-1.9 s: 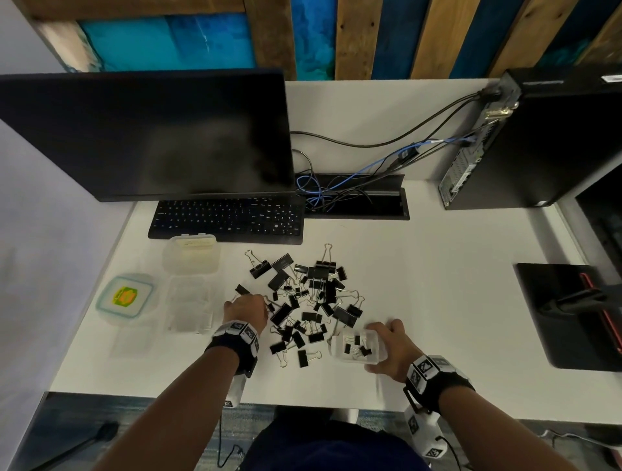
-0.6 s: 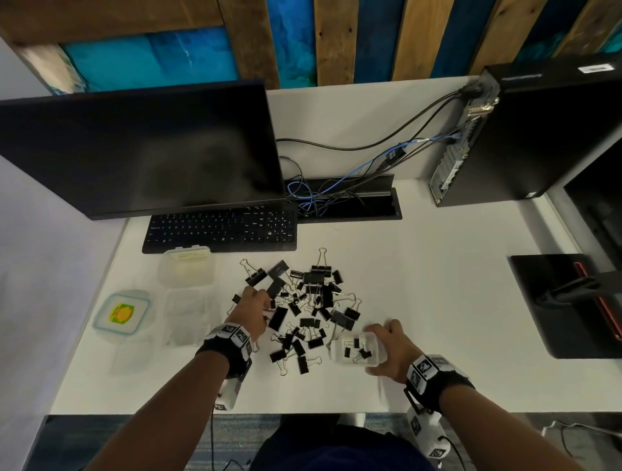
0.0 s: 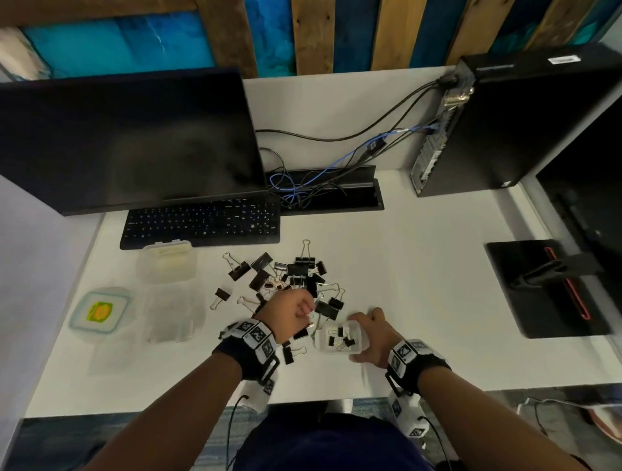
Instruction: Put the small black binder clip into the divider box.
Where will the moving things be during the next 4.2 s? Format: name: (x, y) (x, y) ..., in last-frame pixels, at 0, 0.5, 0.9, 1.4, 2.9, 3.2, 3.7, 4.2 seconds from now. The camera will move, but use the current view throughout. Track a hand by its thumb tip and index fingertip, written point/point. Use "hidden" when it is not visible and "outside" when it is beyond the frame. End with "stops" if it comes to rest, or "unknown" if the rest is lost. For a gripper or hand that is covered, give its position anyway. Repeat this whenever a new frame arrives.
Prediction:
left hand: (305, 318)/(314, 309) (282, 308)/(285, 309) (295, 318)/(299, 320) (302, 306)/(301, 301) (264, 296)/(266, 281) (249, 293)/(262, 274) (249, 293)/(247, 272) (264, 289)/(258, 282)

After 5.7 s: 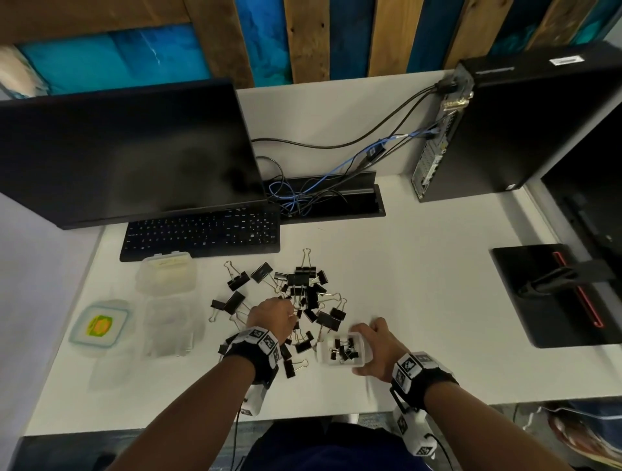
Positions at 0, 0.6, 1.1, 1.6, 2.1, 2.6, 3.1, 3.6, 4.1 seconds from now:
small black binder clip: hidden (292, 300) (341, 340) hidden hidden hidden hidden hidden hidden
left hand: (295, 311)/(292, 311) (295, 315)/(289, 306) (346, 343)/(343, 332) (290, 309)/(294, 306) (291, 311)/(301, 291) (268, 302)/(269, 301) (283, 294)/(285, 288) (288, 294)/(290, 284) (275, 297)/(276, 288)

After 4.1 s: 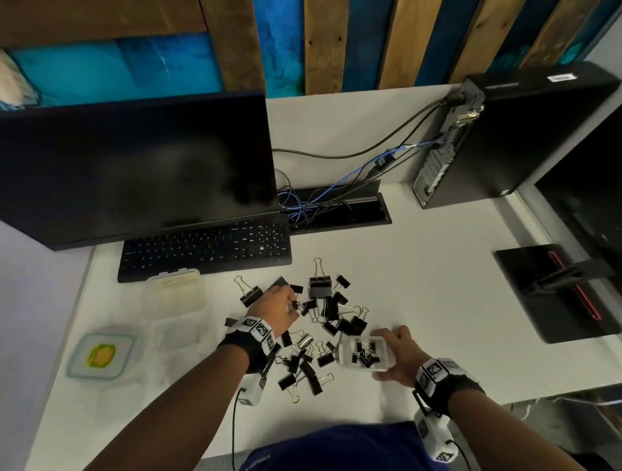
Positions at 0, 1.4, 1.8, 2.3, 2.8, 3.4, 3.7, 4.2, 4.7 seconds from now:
small black binder clip: (294, 305) (307, 339) hidden hidden hidden hidden hidden hidden hidden
left hand: (295, 311)/(295, 301) (307, 337)/(309, 335) (312, 345)/(318, 328) (283, 316)/(290, 315) (302, 344)/(307, 336) (328, 333)/(324, 329) (350, 331)/(351, 327) (311, 351)/(307, 338) (328, 338)/(330, 326)

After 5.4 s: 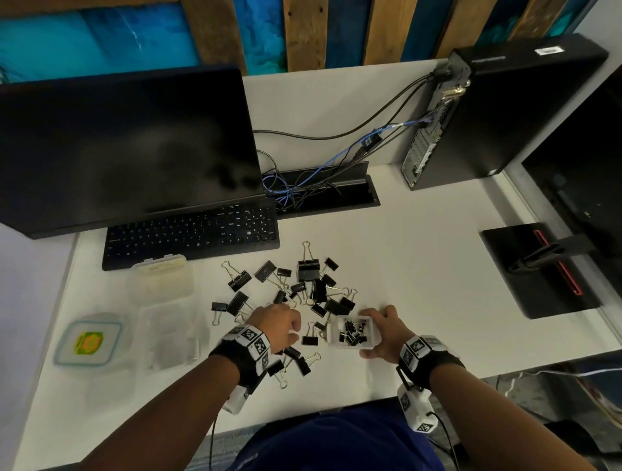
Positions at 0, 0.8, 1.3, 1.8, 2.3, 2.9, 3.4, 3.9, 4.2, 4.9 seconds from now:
small black binder clip: hidden hidden hidden hidden hidden hidden (278, 295) (278, 295) (279, 294) (342, 325)
left hand: (298, 333)/(299, 326) (312, 327)/(317, 318) (294, 333)/(312, 319) (336, 326)/(334, 313) (319, 315)/(322, 308) (277, 309)/(283, 295) (264, 308)/(275, 289) (282, 293)/(280, 286) (278, 293)/(274, 287) (343, 328)/(344, 317)

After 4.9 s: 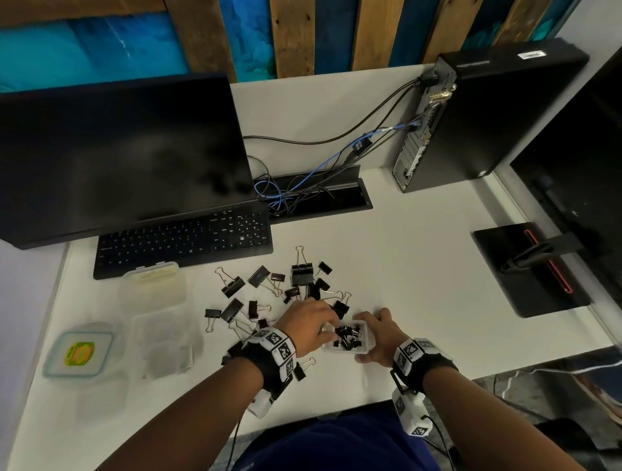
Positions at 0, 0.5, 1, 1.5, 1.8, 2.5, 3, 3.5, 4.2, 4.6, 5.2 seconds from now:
left hand: (337, 331)/(338, 321) (284, 318)/(289, 319) (256, 343)/(262, 335) (251, 343)/(260, 330) (257, 375)/(262, 357) (267, 341)/(259, 343) (278, 345)/(269, 339) (327, 337)/(323, 325) (291, 316)/(312, 299) (287, 315)/(297, 302) (295, 306)/(304, 284)

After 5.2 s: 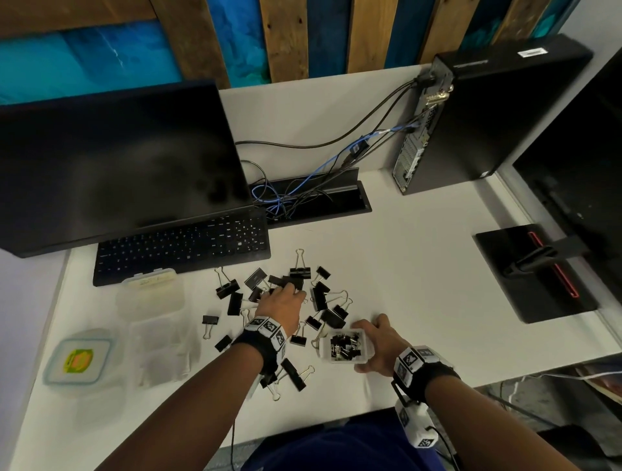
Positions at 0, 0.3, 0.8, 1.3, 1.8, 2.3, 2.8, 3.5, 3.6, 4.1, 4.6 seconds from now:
small black binder clip: hidden hidden hidden hidden (280, 318) (284, 315) (314, 319) hidden hidden hidden hidden
left hand: (292, 312)/(302, 290) (284, 319)/(298, 306) (282, 319)/(296, 310) (274, 320)/(285, 307) (271, 318)/(271, 314) (275, 320)/(274, 317) (311, 320)/(308, 321) (250, 313)/(256, 291) (253, 312)/(257, 295) (255, 307)/(255, 299) (260, 310)/(254, 297)

